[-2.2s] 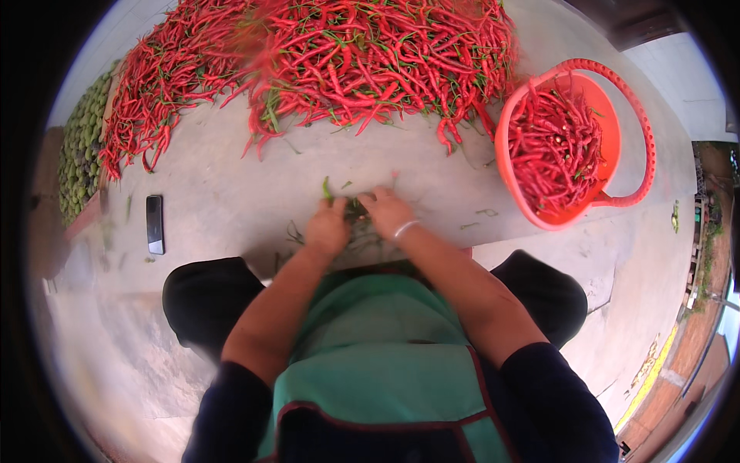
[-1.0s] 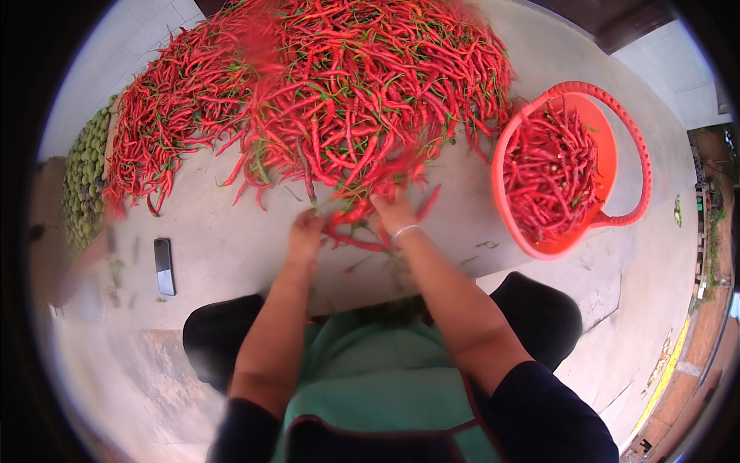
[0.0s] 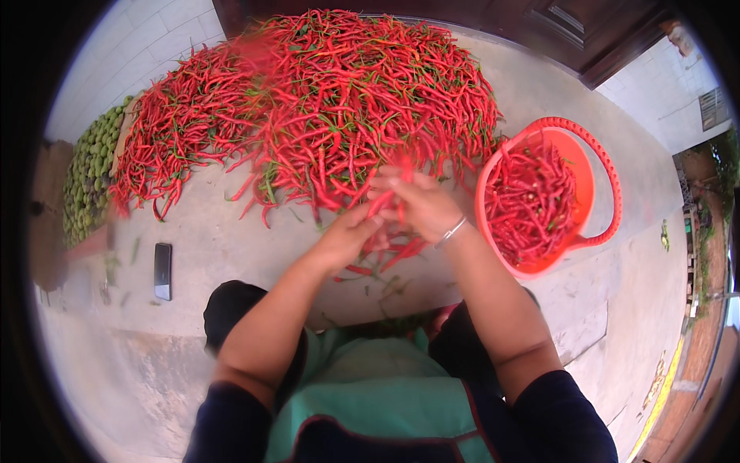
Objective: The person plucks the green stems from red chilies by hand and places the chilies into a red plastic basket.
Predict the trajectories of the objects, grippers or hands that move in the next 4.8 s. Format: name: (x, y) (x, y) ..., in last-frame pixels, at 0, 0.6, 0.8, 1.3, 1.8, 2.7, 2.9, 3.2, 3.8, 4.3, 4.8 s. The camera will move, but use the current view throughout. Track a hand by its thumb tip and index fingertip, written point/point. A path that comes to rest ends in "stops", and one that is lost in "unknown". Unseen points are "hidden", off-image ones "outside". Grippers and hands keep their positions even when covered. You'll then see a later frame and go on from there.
bunch of red chilies: (391, 201) (373, 227) (374, 233) (386, 235) (398, 204) (383, 207) (402, 213) (429, 210) (450, 217) hidden hidden
bunch of red chilies: hidden hidden hidden hidden hidden hidden hidden hidden hidden (419, 242) (401, 234)
left hand: (377, 214)/(386, 218) (359, 232)/(356, 238) (357, 237)/(349, 243) (361, 210)/(363, 221) (341, 252)/(336, 244) (371, 231)/(357, 234) (382, 231)/(381, 234) (375, 217)/(382, 230) (429, 275)/(420, 272) (369, 316)/(371, 296) (365, 262)/(363, 248)
right hand: (397, 175)/(387, 171) (385, 232)/(382, 216) (390, 234)/(395, 223) (395, 243)/(396, 237) (398, 217)/(401, 215) (401, 215)/(398, 198) (406, 223)/(403, 204) (434, 194)/(421, 190) (457, 196)/(448, 195) (438, 240)/(435, 228) (419, 241)/(420, 229)

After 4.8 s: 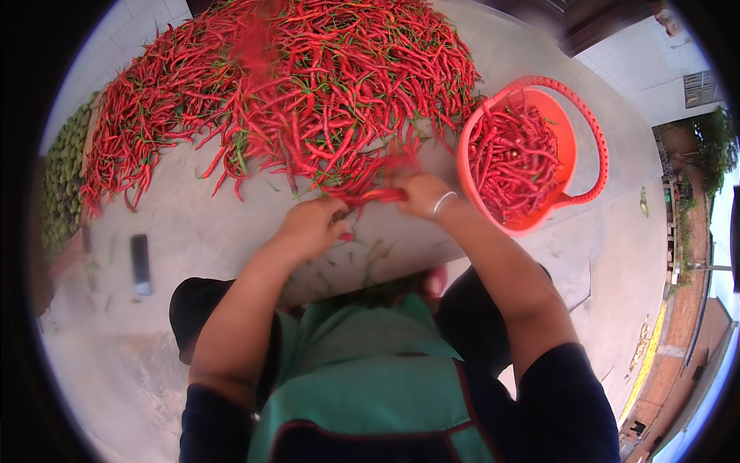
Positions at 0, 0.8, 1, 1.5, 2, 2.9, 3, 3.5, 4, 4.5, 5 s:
bunch of red chilies: (382, 196) (363, 203) (364, 202) (379, 173) (378, 185) (388, 203) (380, 206) (335, 202) (370, 208) (345, 226) (360, 209)
left hand: (346, 226)/(343, 211) (350, 170)/(352, 172) (330, 156)/(330, 157) (362, 196)/(368, 199) (357, 296)/(362, 283) (366, 213)/(363, 218) (379, 248)/(375, 239) (315, 247)/(312, 231) (348, 208)/(350, 210) (293, 257)/(293, 243) (343, 224)/(339, 229)
right hand: (400, 202)/(401, 189) (354, 195)/(351, 204) (357, 189)/(355, 201) (384, 156)/(375, 165) (371, 178)/(370, 176) (373, 180)/(371, 187) (362, 188)/(363, 195) (336, 209)/(341, 195) (365, 233)/(362, 220) (345, 244)/(343, 228) (344, 203)/(342, 198)

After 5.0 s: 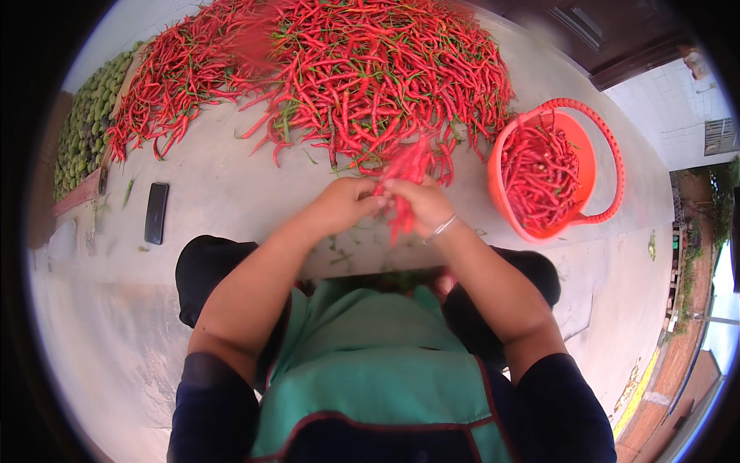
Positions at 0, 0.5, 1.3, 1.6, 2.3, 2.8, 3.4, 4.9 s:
bunch of red chilies: (404, 188) (499, 184) hidden hidden hidden hidden hidden hidden
bunch of red chilies: hidden hidden (395, 193) (404, 184) (435, 170) (427, 181) (416, 193) (413, 205)
left hand: (384, 199)/(378, 205) (420, 226)/(419, 219) (362, 220)/(362, 204) (392, 178)/(385, 179) (402, 193)/(400, 196) (388, 225)/(386, 227) (366, 262)/(365, 254) (381, 279)/(388, 266)
right hand: (390, 179)/(388, 175) (504, 155)/(494, 159) (403, 204)/(405, 196) (403, 196)/(412, 187) (432, 163)/(431, 169) (418, 181)/(420, 189) (415, 178)/(417, 186) (406, 197)/(407, 198)

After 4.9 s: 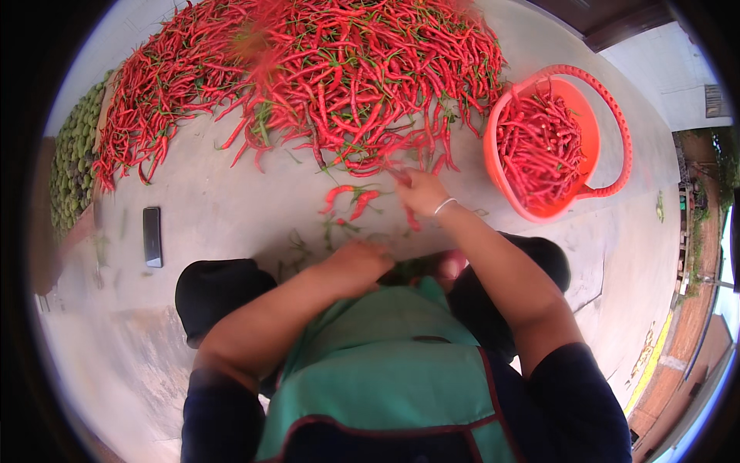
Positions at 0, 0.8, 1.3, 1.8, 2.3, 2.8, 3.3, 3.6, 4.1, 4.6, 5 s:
bunch of red chilies: (407, 194) (418, 191) (346, 194) (398, 172) (451, 221) hidden hidden hidden hidden hidden hidden
bunch of red chilies: hidden hidden hidden hidden hidden hidden hidden (430, 154) (436, 153) (410, 156) (412, 156)
left hand: (380, 278)/(385, 264) (389, 210)/(383, 212) (355, 254)/(355, 248) (382, 190)/(371, 191) (438, 242)/(435, 233) (382, 284)/(388, 257) (369, 253)/(370, 234) (370, 249)/(370, 230) (391, 187)/(385, 174) (396, 181)/(393, 183) (395, 177)/(401, 188)
right hand: (398, 188)/(400, 188) (401, 186)/(406, 185) (354, 191)/(350, 185) (382, 169)/(385, 165) (449, 206)/(442, 207) (493, 137)/(479, 138) (442, 143)/(453, 146) (432, 141)/(440, 143) (437, 146)/(441, 150) (397, 154)/(402, 154) (400, 153)/(409, 147)

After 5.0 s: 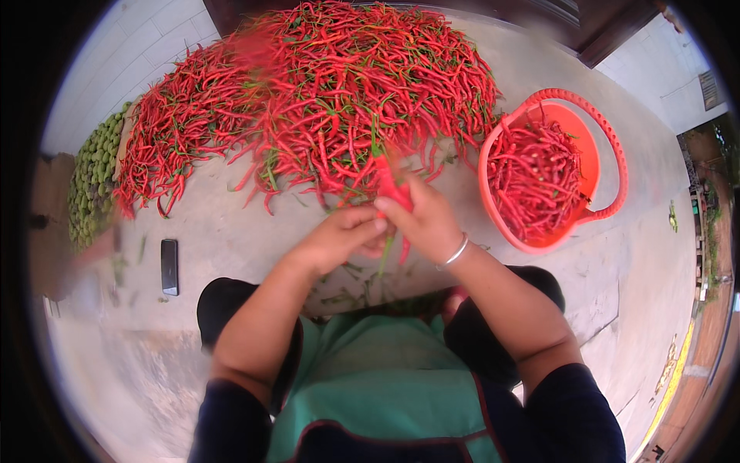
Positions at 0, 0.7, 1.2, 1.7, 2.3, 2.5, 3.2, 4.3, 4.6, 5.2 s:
bunch of red chilies: (394, 199) (407, 182) (390, 223) (389, 226) (379, 216) (386, 220) (543, 179) hidden hidden hidden
single red chili: hidden hidden hidden hidden hidden hidden hidden hidden (429, 171) (375, 220)
left hand: (382, 219)/(389, 229) (392, 235)/(395, 241) (360, 197)/(367, 198) (375, 223)/(369, 225) (351, 193)/(351, 207) (361, 196)/(353, 216) (418, 276)/(411, 265) (359, 259)/(360, 239) (364, 237)/(358, 217) (312, 153)/(322, 154)
right hand: (381, 197)/(393, 190) (393, 180)/(395, 179) (378, 225)/(374, 236) (377, 237)/(377, 246) (382, 233)/(388, 231) (394, 237)/(399, 223) (555, 167)/(536, 165) (401, 199)/(408, 188) (419, 183)/(424, 179) (383, 238)/(377, 222)

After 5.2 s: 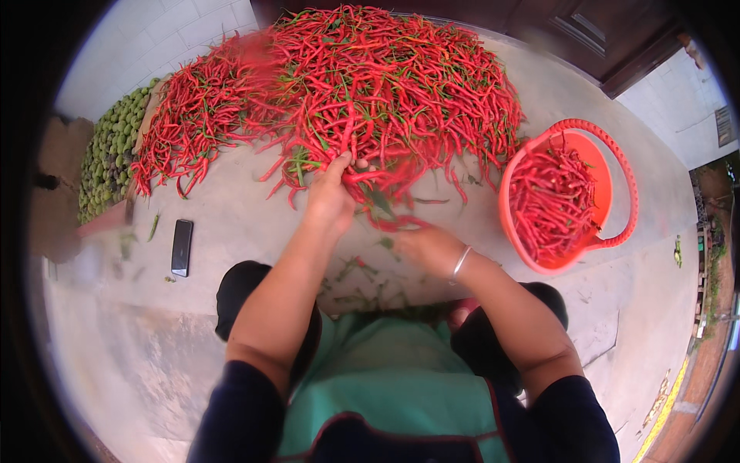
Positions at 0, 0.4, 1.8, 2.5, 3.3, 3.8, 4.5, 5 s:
bunch of red chilies: (350, 168) (385, 196) (386, 223) (390, 232) (359, 196) (377, 191) (454, 240) (548, 202)
single red chili: (400, 226) (442, 163) (444, 208) (442, 197) (405, 225) (404, 216) (474, 294) hidden
left hand: (349, 154)/(358, 156) (386, 177)/(396, 178) (401, 222)/(405, 224) (415, 240)/(405, 245) (334, 165)/(348, 169) (360, 170)/(377, 174) (468, 221)/(465, 224) (555, 208)/(545, 198)
right hand: (406, 243)/(401, 228) (436, 168)/(429, 168) (416, 202)/(414, 207) (421, 196)/(430, 184) (400, 225)/(403, 208) (394, 218)/(405, 229) (476, 298)/(475, 289) (562, 215)/(580, 198)

